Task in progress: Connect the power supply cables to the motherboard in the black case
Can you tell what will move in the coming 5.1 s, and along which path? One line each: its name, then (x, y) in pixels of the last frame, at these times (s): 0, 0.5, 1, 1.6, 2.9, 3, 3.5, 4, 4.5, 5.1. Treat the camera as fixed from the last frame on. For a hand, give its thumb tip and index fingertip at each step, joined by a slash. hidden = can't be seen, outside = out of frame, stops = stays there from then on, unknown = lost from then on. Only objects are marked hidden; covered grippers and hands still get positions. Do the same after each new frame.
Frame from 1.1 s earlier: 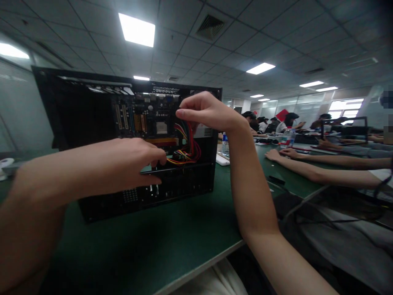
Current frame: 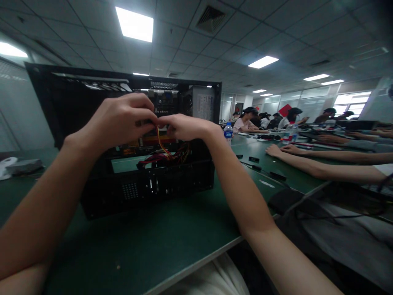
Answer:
multicolored power supply cable bundle: (163, 151) (167, 154) (170, 146) (159, 138) (160, 158) stops
left hand: (155, 122)/(154, 122) (165, 127)/(164, 124) (166, 129)/(167, 121) (149, 121)/(152, 119) (158, 153)/(159, 154) (158, 153)/(160, 154) (157, 154)/(158, 154) (156, 154)/(158, 154) (158, 153)/(155, 154) (157, 152)/(156, 151)
right hand: (172, 134)/(154, 130) (160, 168)/(145, 163) (155, 130)/(160, 134) (163, 131)/(159, 128) (171, 155)/(169, 152) (171, 156)/(169, 152) (172, 155)/(170, 153) (171, 155)/(169, 153) (169, 151)/(168, 151) (164, 155)/(158, 151)

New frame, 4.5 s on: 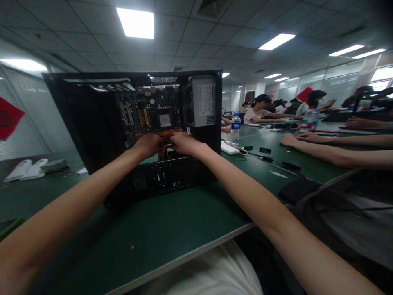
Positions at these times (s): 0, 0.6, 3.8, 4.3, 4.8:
smartphone with green-edged case: (9, 226) (9, 226) outside outside outside
left hand: (163, 147)/(161, 149) (163, 147)/(162, 146) outside outside outside
right hand: (174, 145)/(173, 145) (170, 149)/(164, 145) (172, 151)/(170, 149) stops

